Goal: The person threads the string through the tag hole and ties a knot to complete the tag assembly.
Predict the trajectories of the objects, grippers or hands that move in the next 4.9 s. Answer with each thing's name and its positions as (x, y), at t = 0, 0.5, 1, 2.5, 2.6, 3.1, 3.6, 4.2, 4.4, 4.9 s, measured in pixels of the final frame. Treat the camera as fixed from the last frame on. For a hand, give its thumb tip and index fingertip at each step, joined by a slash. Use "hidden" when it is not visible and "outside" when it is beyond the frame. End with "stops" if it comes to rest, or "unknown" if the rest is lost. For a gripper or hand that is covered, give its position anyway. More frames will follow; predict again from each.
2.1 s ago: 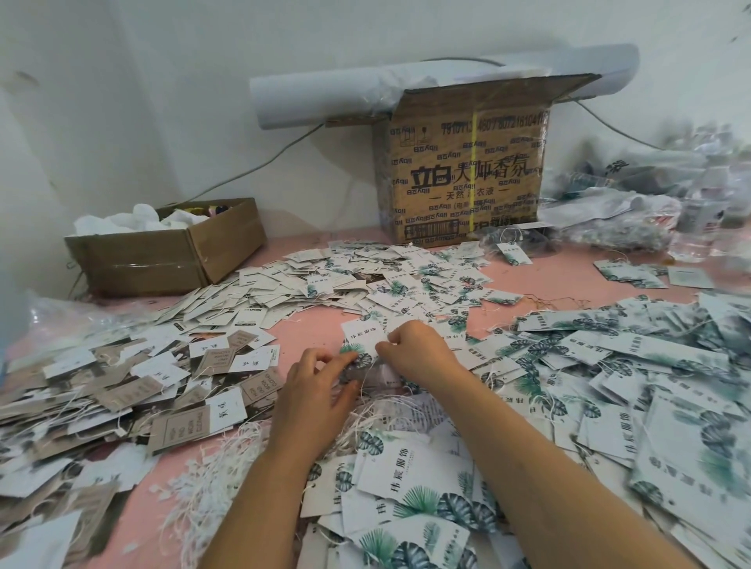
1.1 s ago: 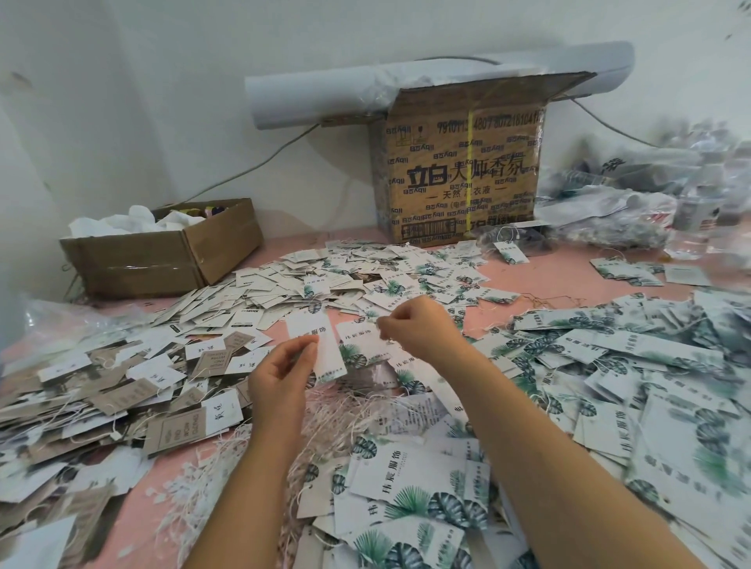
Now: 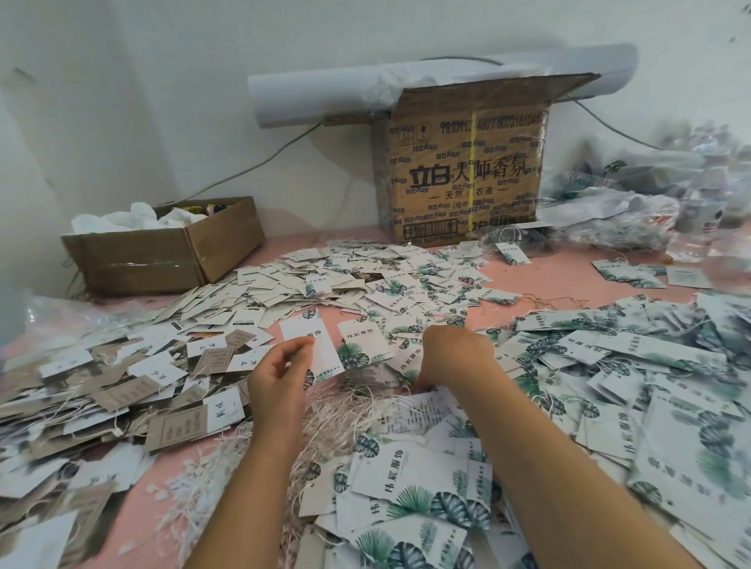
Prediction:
white leaf-print hang tag: (313, 346) (317, 347) (324, 341) (355, 341) (355, 341) (352, 334) (357, 329) (353, 332) (354, 334) (346, 339)
leaf-print cover tag: hidden (421, 358) (355, 330) hidden hidden hidden hidden hidden hidden hidden
left hand: (309, 345)/(311, 338) (318, 352)/(316, 340) (341, 344)/(324, 332) (366, 314)/(375, 317) (367, 323)/(371, 313) (360, 331)/(351, 315) (368, 332)/(347, 256) (366, 322)/(355, 276) (366, 318)/(354, 275) (351, 306)/(350, 271)
right hand: (427, 368)/(434, 358) (449, 341)/(447, 346) (369, 324)/(374, 336) (359, 312)/(359, 317) (363, 299)/(366, 304) (369, 280)/(368, 286) (365, 273)/(366, 281) (357, 280)/(359, 284) stops

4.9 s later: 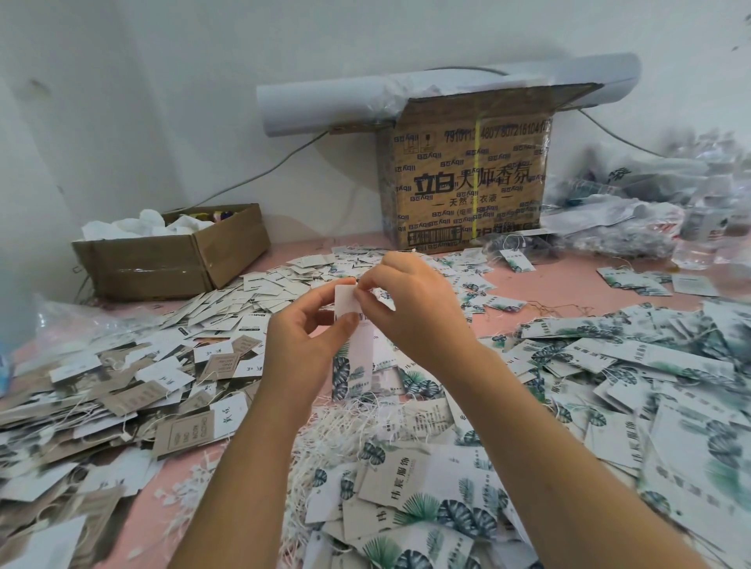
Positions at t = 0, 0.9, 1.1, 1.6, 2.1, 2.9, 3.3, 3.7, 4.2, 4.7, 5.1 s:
white leaf-print hang tag: (353, 346) (354, 348) (357, 348) (331, 353) (355, 376) (362, 373) (356, 377) (353, 378) (351, 384) (366, 374) (405, 359)
white tag string: hidden hidden hidden (311, 307) (356, 302) (356, 306) (352, 296) (351, 304) (350, 305) (358, 292) (389, 285)
left hand: (358, 313)/(357, 279) (338, 305)/(343, 298) (335, 300)/(342, 296) (289, 290)/(292, 283) (331, 300)/(331, 284) (360, 300)/(347, 285) (353, 297)/(346, 286) (354, 299)/(348, 287) (353, 292)/(335, 284) (364, 293)/(360, 306) (389, 347)/(375, 341)
right hand: (362, 287)/(366, 291) (337, 295)/(337, 299) (342, 301)/(346, 310) (401, 290)/(414, 308) (382, 291)/(378, 290) (353, 294)/(355, 302) (352, 297)/(353, 289) (349, 298)/(352, 297) (353, 298)/(345, 294) (357, 278)/(355, 281) (385, 246)/(384, 250)

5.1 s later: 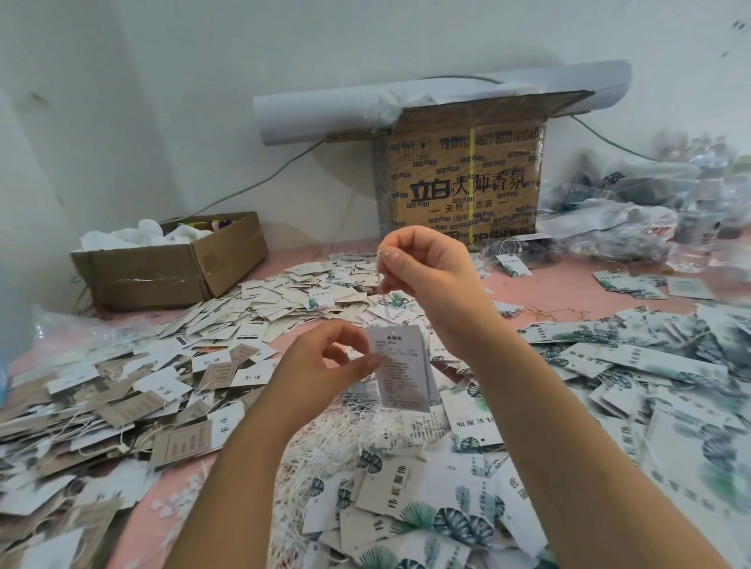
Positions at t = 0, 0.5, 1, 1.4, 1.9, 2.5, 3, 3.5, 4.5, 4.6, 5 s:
white leaf-print hang tag: (400, 367) (361, 347) (340, 331) (330, 297) (410, 438) (421, 495) (409, 496) stops
white tag string: (384, 293) (367, 294) hidden hidden hidden hidden hidden hidden hidden hidden hidden
left hand: (385, 355)/(370, 349) (345, 323)/(358, 329) (332, 306)/(324, 330) (354, 294)/(350, 322) (327, 337)/(317, 371) (373, 436)/(355, 445) (371, 368)/(375, 378) (347, 324)/(349, 348) (341, 375)/(346, 352) (346, 380)/(351, 355) (347, 382)/(354, 359)
right hand: (379, 255)/(377, 259) (381, 282)/(378, 289) (337, 325)/(331, 343) (332, 339)/(328, 335) (395, 412)/(405, 420) (389, 457)/(419, 450) (367, 380)/(363, 370) (369, 319)/(374, 336) (356, 394)/(362, 345) (350, 388)/(364, 350) (353, 378)/(367, 358)

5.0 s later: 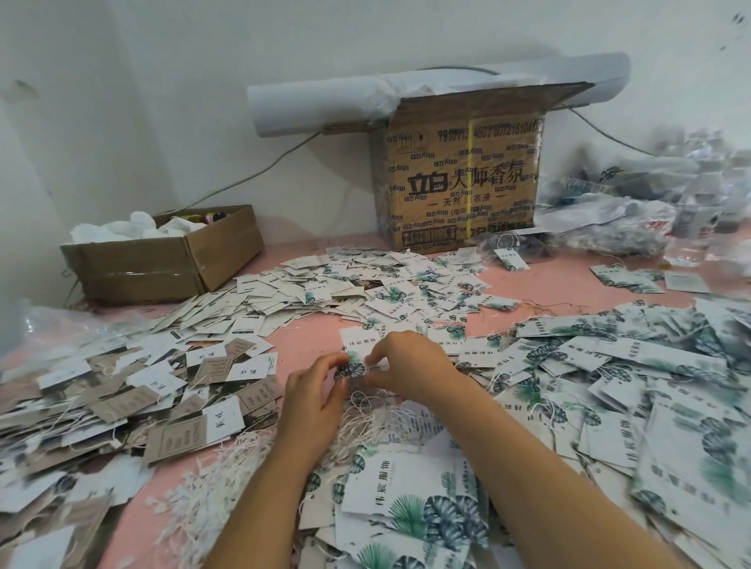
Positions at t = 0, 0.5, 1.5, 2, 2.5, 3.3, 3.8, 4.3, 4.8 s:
white leaf-print hang tag: (360, 350) (359, 348) (329, 343) (332, 353) (328, 349) (327, 346) (311, 338) (342, 339) (332, 351)
leaf-print tag with black lettering: (467, 413) (467, 413) (467, 413) (467, 413) (467, 413) (467, 413) (464, 402) (436, 407) (436, 407)
left hand: (344, 377)/(351, 353) (346, 379)/(353, 356) (329, 356)/(345, 353) (334, 365)/(339, 358) (332, 365)/(334, 350) (324, 360)/(330, 350) (331, 359)/(315, 325) (340, 328)/(342, 351) (326, 333)/(324, 350)
right hand: (351, 372)/(364, 352) (350, 368)/(374, 369) (339, 343)/(344, 350) (408, 394)/(433, 374) (424, 380)/(438, 369) (419, 388)/(435, 373) (414, 354)/(442, 351) (347, 363)/(378, 365) (408, 374)/(411, 362)

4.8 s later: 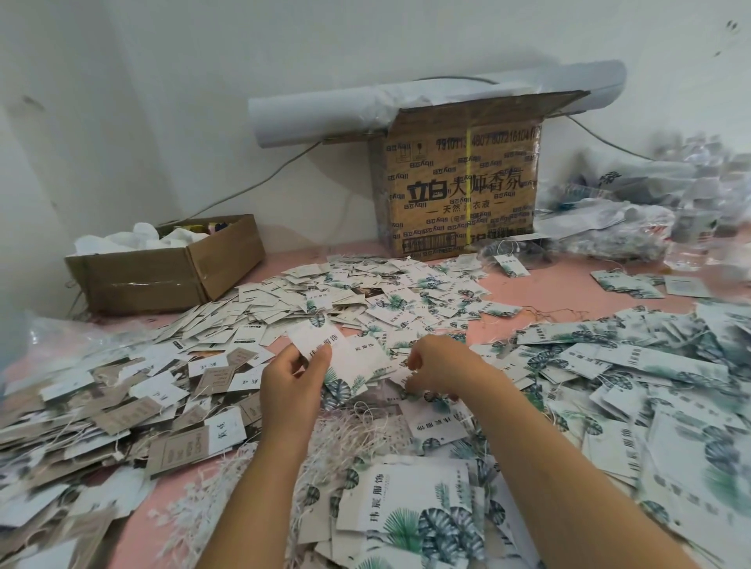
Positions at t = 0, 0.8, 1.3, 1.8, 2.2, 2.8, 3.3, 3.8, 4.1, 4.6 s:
white leaf-print hang tag: (332, 361) (333, 362) (339, 361) (363, 366) (375, 357) (373, 351) (370, 349) (370, 349) (373, 345) (371, 329)
leaf-print tag with black lettering: (433, 422) (429, 436) (429, 476) stops
left hand: (326, 343)/(325, 360) (328, 346)/(328, 360) (341, 348)/(341, 360) (367, 362)/(352, 335) (371, 333)/(369, 315) (368, 327)/(370, 317) (366, 328)/(364, 316) (370, 322)/(373, 314) (365, 314)/(363, 335) (367, 340)/(330, 253)
right hand: (409, 383)/(412, 371) (406, 400)/(417, 394) (407, 421)/(414, 428) (381, 306)/(384, 311) (359, 313)/(365, 317) (363, 297)/(370, 312) (359, 303)/(358, 307) (358, 300)/(354, 306) (358, 290)/(354, 296) (367, 278)/(363, 286)

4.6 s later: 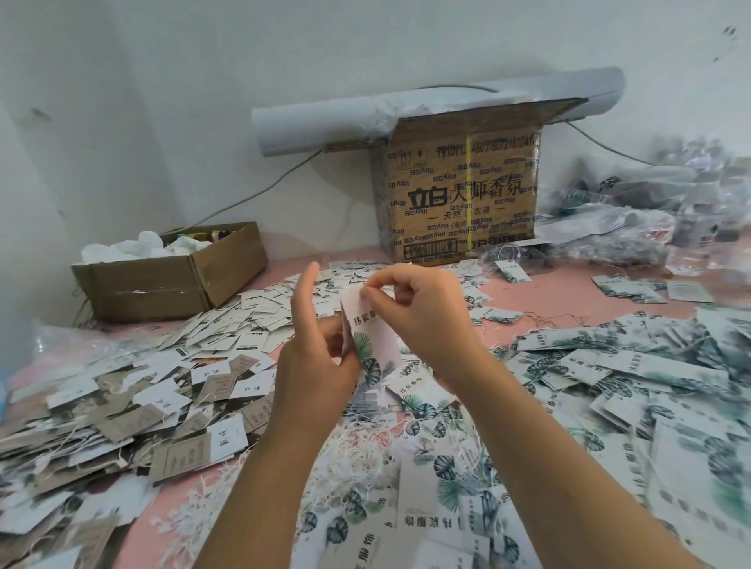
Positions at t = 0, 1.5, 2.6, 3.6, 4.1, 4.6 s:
white leaf-print hang tag: (371, 337) (353, 325) (344, 341) (333, 380) (360, 406) (356, 407)
white tag string: hidden hidden hidden (348, 316) (355, 331) (349, 331)
left hand: (367, 348)/(330, 262) (354, 334)/(360, 288) (316, 308)/(323, 306) (310, 310)/(310, 302) (354, 319)/(357, 310) (345, 315)/(339, 306)
right hand: (366, 286)/(362, 294) (360, 281)/(358, 284) (335, 309)/(331, 314) (387, 301)/(381, 301) (351, 323)/(356, 325) (345, 313)/(349, 317)

